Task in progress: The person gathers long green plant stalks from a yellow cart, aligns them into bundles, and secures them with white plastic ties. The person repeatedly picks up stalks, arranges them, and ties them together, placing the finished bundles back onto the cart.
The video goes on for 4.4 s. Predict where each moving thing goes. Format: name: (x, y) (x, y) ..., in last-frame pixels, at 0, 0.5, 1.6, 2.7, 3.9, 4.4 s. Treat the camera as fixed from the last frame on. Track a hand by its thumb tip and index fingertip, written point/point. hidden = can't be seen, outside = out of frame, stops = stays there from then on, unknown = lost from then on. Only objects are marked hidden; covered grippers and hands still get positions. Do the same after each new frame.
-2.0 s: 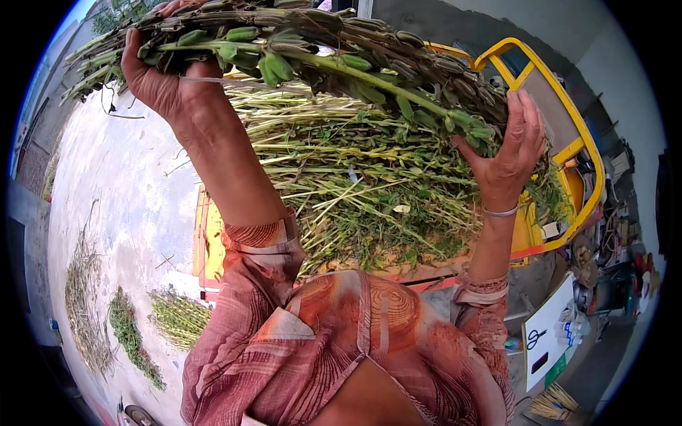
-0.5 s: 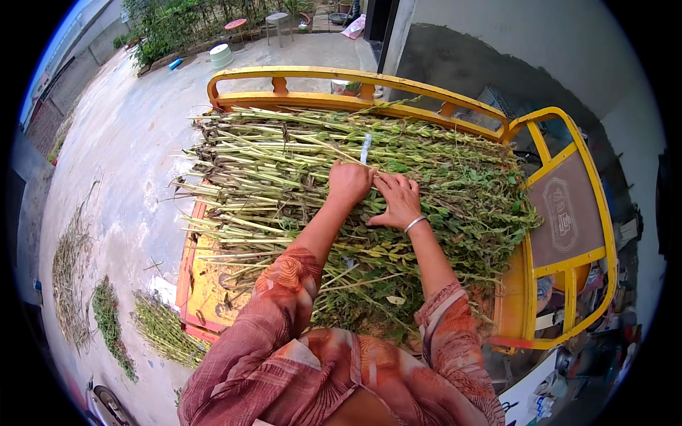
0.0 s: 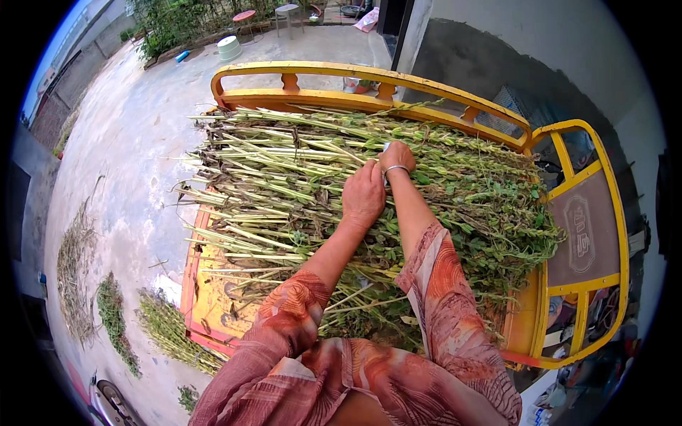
bundle of green stalks: (371, 194) (370, 210) (368, 218) (366, 202) (371, 220) (366, 216)
white plastic tie: (386, 154) (396, 209) (385, 201) (383, 201) (382, 219) (376, 218)
left hand: (381, 179)/(378, 163) (388, 194)/(386, 189) (390, 185)/(381, 186) (375, 168)/(369, 169) (378, 208)/(375, 205) (375, 200)/(372, 198)
right hand: (380, 153)/(391, 154) (389, 202)/(390, 202) (357, 283)/(364, 287) (387, 158)/(389, 166) (385, 195)/(387, 190) (403, 239)/(411, 215)

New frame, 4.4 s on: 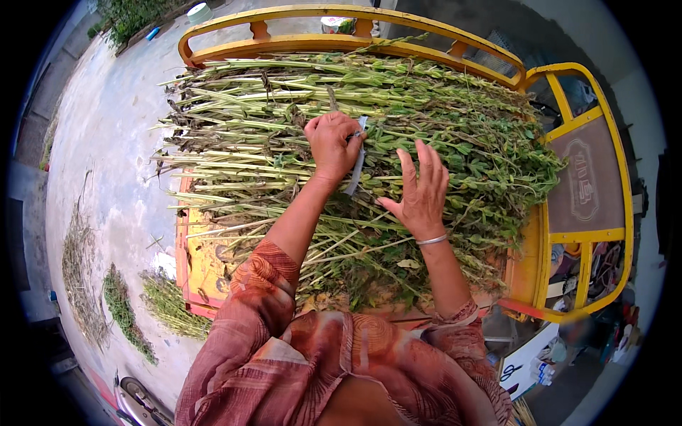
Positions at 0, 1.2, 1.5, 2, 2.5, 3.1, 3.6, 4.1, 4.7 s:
bundle of green stalks: (354, 154) (360, 141) (366, 135) (364, 145) (358, 182) stops
white plastic tie: (360, 149) (357, 132) (359, 130) (355, 128) (353, 177) (339, 175) (353, 181) (359, 188) (355, 186)
left hand: (362, 135)/(358, 133) (368, 102)/(357, 104) (369, 100)/(358, 103) (358, 126)/(353, 127) (353, 176)/(348, 177) (337, 176)/(328, 178) (355, 187)/(353, 187) (357, 195)/(352, 196) (349, 188)/(344, 189)
right hand: (396, 178)/(403, 148) (377, 164)/(377, 110) (378, 155)/(385, 102) (362, 126)/(357, 118) (362, 178)/(367, 175) (357, 183)/(355, 179) (356, 184)/(360, 180) (367, 184)/(364, 182) (363, 188)/(367, 186)

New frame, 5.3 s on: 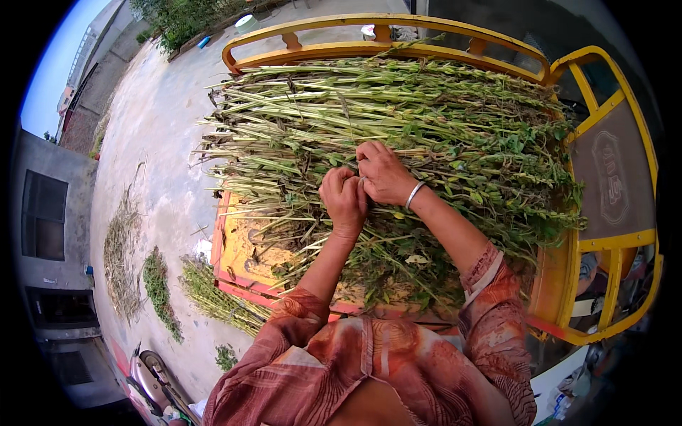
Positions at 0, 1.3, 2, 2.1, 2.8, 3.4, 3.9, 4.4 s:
white plastic tie: (359, 174) (364, 174) (360, 178) (360, 181) (358, 189) (361, 168) (362, 169) (362, 185)
left hand: (359, 180)/(356, 181) (359, 184)/(356, 181) (356, 185)/(354, 182) (355, 184)/(353, 182) (352, 188)/(349, 185) (361, 181)/(358, 180) (365, 179)/(363, 177) (356, 195)/(348, 196)
right hand: (368, 177)/(368, 173) (370, 183)/(369, 175) (372, 181)/(375, 176) (365, 199)/(369, 191) (372, 195)/(373, 198) (364, 164)/(366, 163) (359, 159)/(363, 160) (368, 200)/(370, 187)

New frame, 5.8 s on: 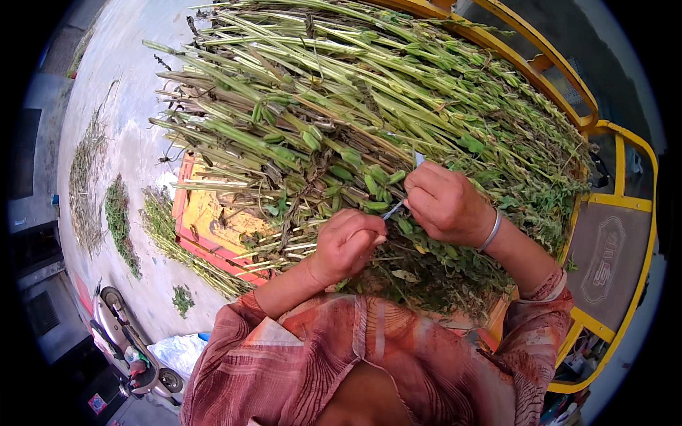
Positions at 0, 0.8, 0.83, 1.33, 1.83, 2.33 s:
bundle of green stalks: (378, 186) (379, 197) (381, 198) (378, 207) (383, 202) (383, 202)
white plastic tie: (394, 209) (386, 204) (385, 205) (383, 210) (380, 209) (388, 199)
left hand: (381, 234)/(371, 237) (373, 210)/(366, 210) (374, 211)/(366, 210) (372, 215)/(373, 212) (374, 215)/(369, 213) (368, 216)/(366, 220)
right hand: (414, 206)/(418, 201) (387, 224)/(391, 221) (384, 226)/(389, 224) (373, 228)/(382, 228) (387, 217)/(391, 216) (387, 210)/(388, 206)

